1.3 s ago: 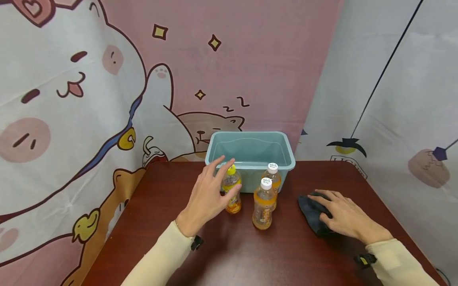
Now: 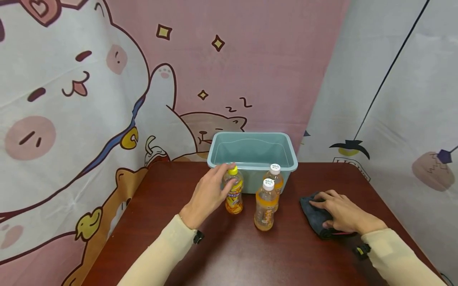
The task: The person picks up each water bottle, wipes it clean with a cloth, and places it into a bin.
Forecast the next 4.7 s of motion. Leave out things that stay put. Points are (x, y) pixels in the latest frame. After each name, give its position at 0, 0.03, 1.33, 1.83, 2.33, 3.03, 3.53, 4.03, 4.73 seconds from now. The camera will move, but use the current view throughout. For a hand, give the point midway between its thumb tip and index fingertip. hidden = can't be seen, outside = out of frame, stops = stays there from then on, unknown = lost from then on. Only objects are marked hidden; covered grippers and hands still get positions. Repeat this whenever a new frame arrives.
yellow-capped drink bottle: (234, 191) (234, 192) (233, 199) (232, 205) (234, 210) (240, 217) (244, 221) stops
dark gray and pink cloth: (319, 216) (319, 216) (318, 212) (326, 212) (320, 222) (283, 236) (284, 233) (270, 230) (269, 228)
white-capped bottle with orange label: (266, 207) (266, 207) (266, 207) (266, 207) (266, 207) (266, 207) (266, 207) (266, 207) (266, 196)
left hand: (241, 174) (241, 174) (239, 184) (238, 188) (239, 194) (247, 203) (252, 206) stops
right hand: (321, 215) (321, 215) (322, 209) (329, 205) (320, 217) (283, 229) (285, 224) (270, 217) (268, 217)

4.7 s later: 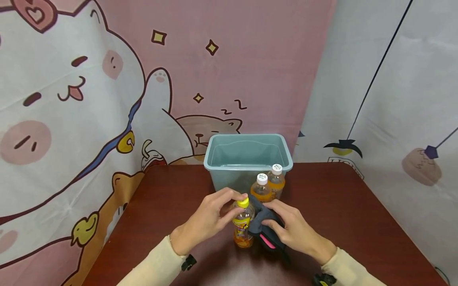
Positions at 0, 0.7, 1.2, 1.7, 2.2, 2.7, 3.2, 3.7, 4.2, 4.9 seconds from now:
yellow-capped drink bottle: (243, 222) (233, 218) (230, 218) (230, 218) (230, 217) (228, 217) (227, 216) stops
dark gray and pink cloth: (266, 226) (251, 219) (248, 222) (249, 230) (251, 238) (250, 239) (246, 231) (246, 215) (242, 210) (244, 215)
white-capped bottle with orange label: (261, 193) (260, 188) (259, 190) (260, 192) (256, 188) (260, 183) stops
left hand: (250, 208) (242, 202) (237, 202) (237, 202) (235, 201) (234, 201) stops
right hand: (265, 216) (253, 205) (248, 210) (247, 219) (248, 228) (245, 229) (242, 217) (243, 202) (238, 196) (241, 201)

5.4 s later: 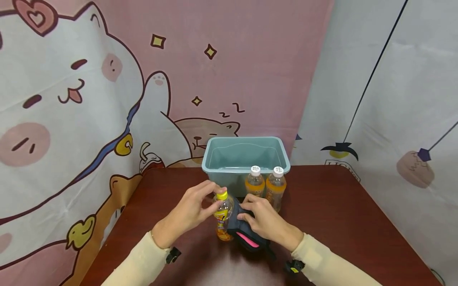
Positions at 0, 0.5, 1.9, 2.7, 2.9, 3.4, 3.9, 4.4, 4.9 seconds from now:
dark gray and pink cloth: (245, 229) (245, 237) (244, 235) (240, 214) (238, 215) (239, 215) (242, 219) (244, 235) (246, 240)
right hand: (241, 213) (241, 225) (239, 217) (237, 198) (234, 199) (234, 200) (239, 203) (241, 218) (241, 227)

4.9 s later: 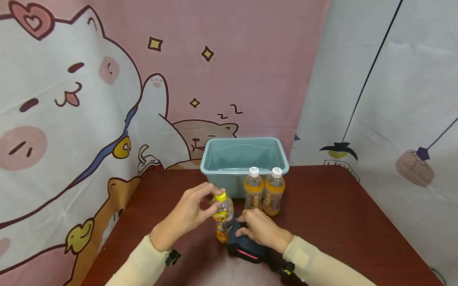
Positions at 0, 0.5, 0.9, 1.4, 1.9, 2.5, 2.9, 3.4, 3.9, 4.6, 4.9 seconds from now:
dark gray and pink cloth: (245, 242) (246, 243) (243, 236) (241, 220) (237, 217) (242, 215) (247, 213) (247, 215) (244, 215) (239, 215) (240, 218)
right hand: (240, 228) (239, 228) (238, 219) (238, 204) (233, 199) (241, 200) (246, 198) (244, 199) (241, 199) (237, 199) (239, 202)

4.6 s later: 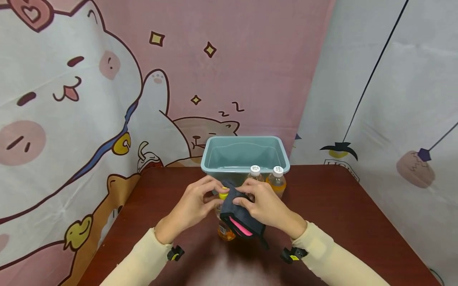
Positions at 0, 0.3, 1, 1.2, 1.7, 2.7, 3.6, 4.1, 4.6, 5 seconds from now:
dark gray and pink cloth: (240, 214) (242, 217) (245, 221) (246, 227) (248, 235) (247, 236) (240, 215) (240, 215) (243, 218) (247, 230)
right hand: (238, 198) (240, 200) (243, 206) (243, 209) (243, 221) (243, 218) (238, 196) (236, 198) (239, 201) (242, 212)

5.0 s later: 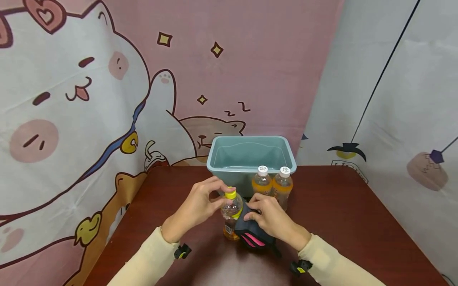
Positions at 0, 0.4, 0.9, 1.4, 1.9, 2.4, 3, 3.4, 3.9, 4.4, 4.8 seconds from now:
dark gray and pink cloth: (253, 230) (255, 238) (255, 238) (253, 233) (254, 224) (251, 215) (250, 216) (252, 218) (254, 229) (255, 240) (255, 240)
right hand: (248, 212) (247, 225) (246, 226) (246, 217) (247, 207) (244, 197) (243, 198) (246, 202) (248, 213) (247, 228) (247, 223)

